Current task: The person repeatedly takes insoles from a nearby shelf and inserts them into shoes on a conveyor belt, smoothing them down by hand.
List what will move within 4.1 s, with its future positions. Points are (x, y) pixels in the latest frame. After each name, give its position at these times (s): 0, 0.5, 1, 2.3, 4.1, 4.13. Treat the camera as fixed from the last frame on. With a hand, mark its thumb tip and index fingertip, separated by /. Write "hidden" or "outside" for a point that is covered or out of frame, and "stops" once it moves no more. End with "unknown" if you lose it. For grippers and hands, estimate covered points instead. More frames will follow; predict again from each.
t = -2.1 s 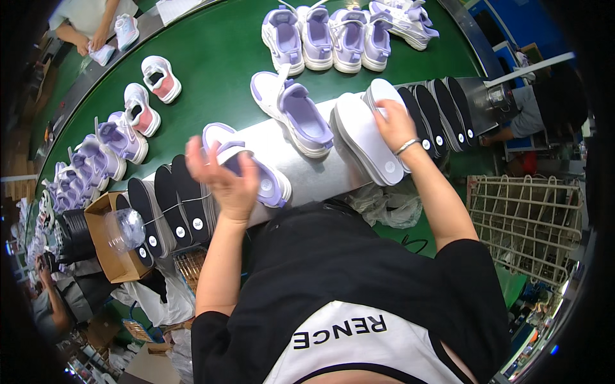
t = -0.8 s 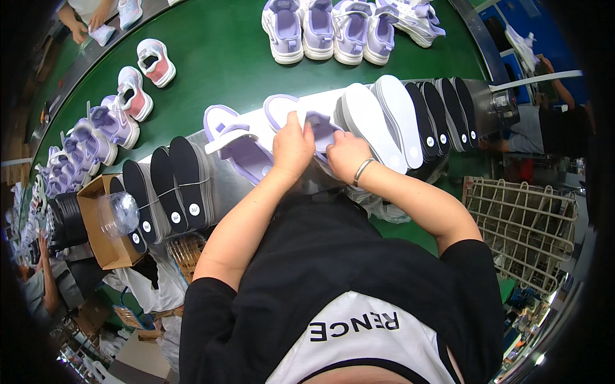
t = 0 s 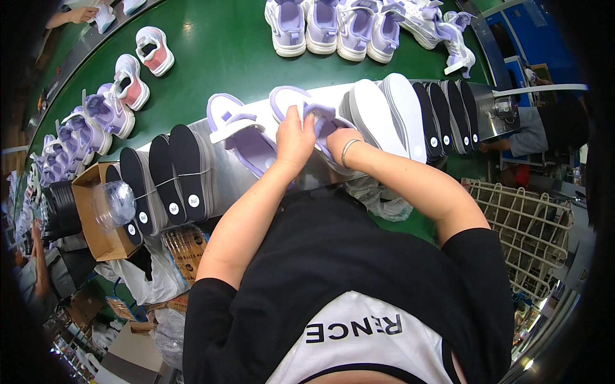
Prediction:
white and purple sneaker: (315, 127) (319, 127) (330, 127) (315, 124) (236, 34) (236, 34)
white and purple sneaker: (286, 25) (286, 25) (286, 25) (286, 25) (302, 117) (305, 118)
white and purple sneaker: (321, 24) (321, 24) (321, 24) (321, 24) (331, 90) (333, 93)
left hand: (312, 116)/(300, 116) (315, 115)/(305, 113) (318, 104)/(316, 119) (96, 204)/(81, 208) (304, 130)/(270, 120) (306, 134)/(273, 124)
right hand: (340, 153)/(339, 149) (349, 156)/(348, 152) (335, 157)/(336, 143) (341, 150)/(343, 134) (339, 151)/(327, 142) (343, 154)/(332, 146)

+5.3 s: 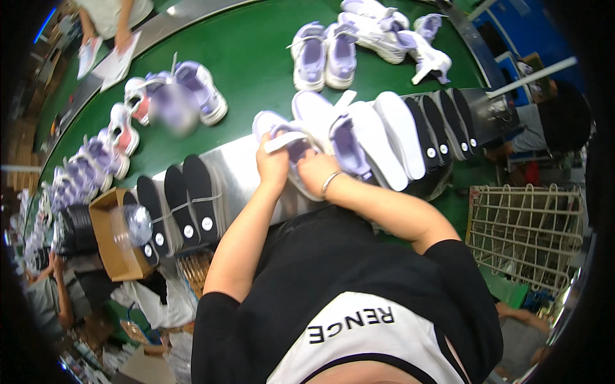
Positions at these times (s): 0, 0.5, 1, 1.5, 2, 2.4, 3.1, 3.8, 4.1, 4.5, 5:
white and purple sneaker: (288, 152) (292, 151) (290, 149) (288, 148) (292, 157) (293, 149) (285, 157) (290, 144) (272, 151) (268, 158) (268, 158)
white and purple sneaker: (332, 134) (332, 134) (332, 134) (332, 134) (332, 134) (332, 134) (332, 134) (332, 134) (332, 134) (343, 133) (341, 155)
white insole: (300, 156) (306, 161) (305, 163) (304, 165) (303, 166) (300, 168) (291, 172) (293, 154) (277, 165) (278, 173) (278, 173)
white insole: (402, 134) (402, 134) (402, 134) (402, 134) (402, 134) (402, 134) (402, 134) (403, 129) (402, 124) (407, 139) (355, 161)
left hand: (281, 133)/(280, 134) (291, 156)/(286, 135) (290, 162)/(282, 138) (286, 161)/(279, 138) (287, 149)/(287, 144) (285, 150)/(286, 150) (248, 190)/(252, 185) (301, 188)/(296, 170) (315, 192)/(311, 175) (347, 125)/(333, 109) (341, 145)/(333, 131)
right hand: (310, 177)/(310, 172) (320, 184)/(320, 179) (300, 179)/(296, 170) (297, 182)/(290, 167) (309, 186)/(306, 177) (292, 151)/(292, 159) (329, 179)/(327, 179) (406, 132)/(412, 127) (401, 144)/(415, 135) (417, 140)/(413, 147) (361, 172)/(363, 174)

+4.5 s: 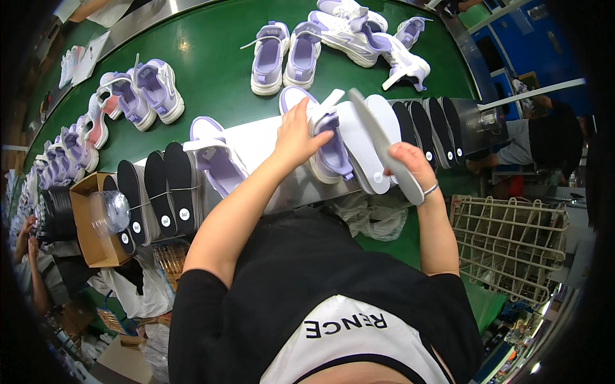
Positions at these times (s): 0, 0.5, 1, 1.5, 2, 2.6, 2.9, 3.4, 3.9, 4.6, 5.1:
white and purple sneaker: (217, 158) (217, 158) (217, 158) (217, 158) (217, 158) (217, 158) (231, 151) (242, 136) (229, 149) (175, 57) (192, 53)
white and purple sneaker: (319, 134) (316, 157) (316, 154) (314, 155) (313, 155) (307, 151) (277, 152) (286, 161) (283, 164) (237, 70) (218, 71)
white insole: (386, 146) (330, 164) (331, 166) (323, 163) hidden hidden hidden (288, 175) (293, 184) hidden hidden
left hand: (323, 126)/(310, 108) (316, 147)/(309, 131) (314, 143)/(303, 133) (312, 141)/(303, 139) (310, 142)/(302, 137) (292, 165)/(269, 144) (286, 175)/(260, 143) (274, 176)/(262, 145) (274, 178)/(264, 147) (208, 83)/(194, 51) (183, 78)/(170, 59)
right hand: (395, 148)/(391, 155) (334, 176)/(337, 178) (343, 186)/(347, 179) (333, 178)/(332, 175) (328, 180)/(323, 173) (323, 196)/(318, 189) (288, 208)/(291, 198) (552, 309)/(511, 381) (478, 360)/(439, 366) (358, 235)/(350, 224) (405, 132)/(400, 130)

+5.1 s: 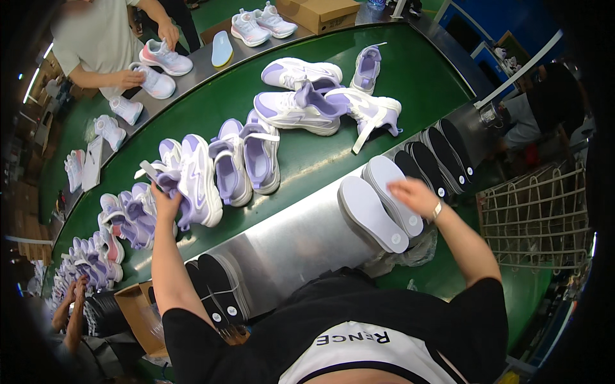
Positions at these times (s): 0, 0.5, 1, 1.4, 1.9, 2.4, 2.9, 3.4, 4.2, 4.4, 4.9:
white and purple sneaker: (169, 171) (150, 192) stops
white and purple sneaker: (199, 180) (188, 193) stops
white and purple sneaker: (231, 163) (231, 163) (229, 151) (231, 157) (230, 158) (228, 157) (225, 159) (222, 164) (290, 239) (295, 239) (296, 236)
white and purple sneaker: (261, 154) (261, 154) (262, 145) (265, 148) (267, 147) (270, 151) (270, 150) (267, 155) (332, 233) stops
white and purple sneaker: (299, 111) (299, 111) (299, 111) (299, 111) (299, 111) (296, 114) (326, 101) (369, 78) (366, 98) stops
white and purple sneaker: (302, 75) (302, 75) (302, 75) (302, 75) (302, 75) (307, 86) (348, 84) (397, 77) (396, 96) stops
white and purple sneaker: (366, 109) (350, 100) (346, 62) (355, 74) (406, 81) stops
white and purple sneaker: (366, 70) (366, 70) (370, 62) (375, 65) (425, 81) stops
white insole: (373, 214) (373, 214) (373, 214) (373, 214) (373, 214) (373, 214) (373, 214) (373, 214) (377, 192) (389, 186) (336, 234)
left hand: (171, 198)/(153, 183) (172, 203)/(160, 197) (246, 176)/(219, 173) (258, 177)/(242, 179) (256, 178)/(241, 179) (251, 181)/(236, 179) (248, 181)/(234, 180) (246, 180)/(231, 178) (319, 243)/(306, 238) (300, 255)/(287, 250) (304, 251)/(285, 246)
right hand: (389, 194)/(385, 190) (374, 116)/(364, 100) (356, 68)/(358, 69) (374, 78)/(379, 69) (335, 89)/(325, 69) (309, 116)/(307, 107) (333, 119)/(342, 108) (371, 103)/(376, 101) (377, 210)/(384, 196) (388, 205)/(395, 194) (346, 241)/(345, 235)

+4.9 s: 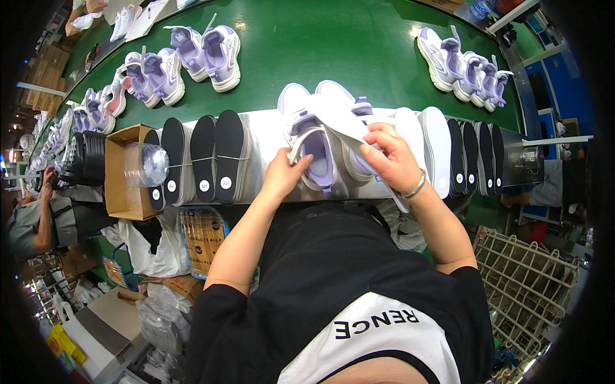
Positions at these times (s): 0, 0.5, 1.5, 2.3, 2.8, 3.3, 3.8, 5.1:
white and purple sneaker: (307, 137) (311, 134) (318, 129) (325, 130) (328, 132) (331, 132) (316, 131) (316, 131)
white and purple sneaker: (350, 123) (350, 123) (350, 123) (350, 123) (350, 123) (350, 123) (350, 123) (373, 129)
white insole: (354, 139) (353, 148) (336, 146) hidden hidden hidden (319, 151) (319, 151)
white insole: (437, 151) (437, 151) (437, 151) (437, 151) (437, 151) (437, 151) (437, 151) (393, 161)
left hand: (308, 157)/(291, 144) (302, 143)/(294, 140) (325, 113)/(319, 115) (338, 133)/(326, 118) (339, 133)/(328, 117) (336, 135)/(328, 118) (288, 112)/(295, 96) (379, 127)/(373, 118)
right hand: (361, 152)/(362, 147) (366, 165)/(367, 161) (338, 154)/(342, 150) (340, 158)/(339, 150) (342, 158)/(334, 142) (349, 185)/(346, 169) (411, 142)/(412, 136) (403, 187)/(409, 181)

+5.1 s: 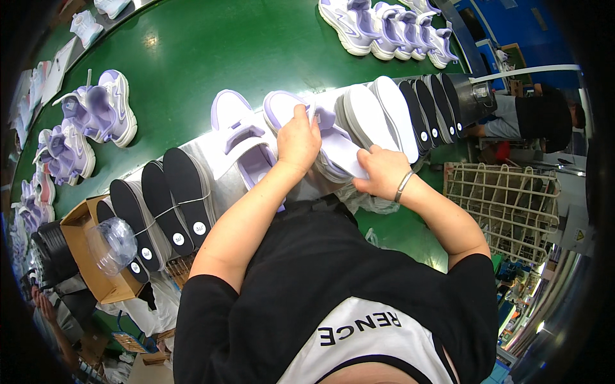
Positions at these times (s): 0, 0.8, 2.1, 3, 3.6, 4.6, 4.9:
white and purple sneaker: (245, 144) (245, 144) (245, 144) (236, 138) (179, 37) hidden hidden
white and purple sneaker: (309, 134) (315, 132) (317, 138) (287, 131) (219, 48) hidden hidden
white insole: (341, 154) (329, 137) (332, 147) hidden hidden hidden hidden
light blue towel: hidden hidden hidden hidden hidden outside (444, 381)
left hand: (315, 118)/(304, 110) (319, 118)/(306, 113) (313, 133)/(302, 120) (295, 157)/(258, 120) (221, 42)/(201, 24) (365, 227)/(370, 219) (365, 228)/(368, 221)
right hand: (361, 177)/(365, 167) (336, 157)/(333, 151) (347, 177)/(343, 174) (295, 190)/(295, 180) (356, 188)/(356, 181) outside (454, 377)/(463, 372)

